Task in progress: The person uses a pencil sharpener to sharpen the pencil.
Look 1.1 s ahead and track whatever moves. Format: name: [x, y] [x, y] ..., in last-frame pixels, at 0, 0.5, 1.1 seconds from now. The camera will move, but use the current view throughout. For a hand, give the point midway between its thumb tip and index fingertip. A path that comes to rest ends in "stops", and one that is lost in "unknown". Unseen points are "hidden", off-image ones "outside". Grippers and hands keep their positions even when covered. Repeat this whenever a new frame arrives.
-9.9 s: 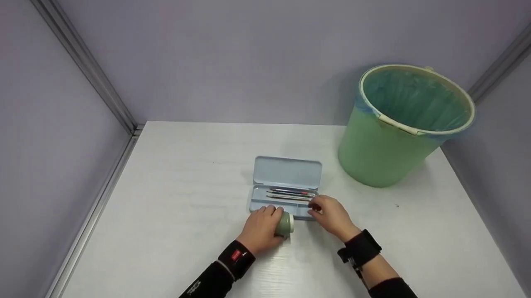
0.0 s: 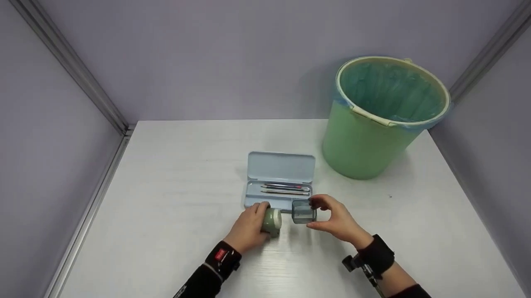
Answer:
green hand-crank pencil sharpener: hidden [261, 219] [273, 216]

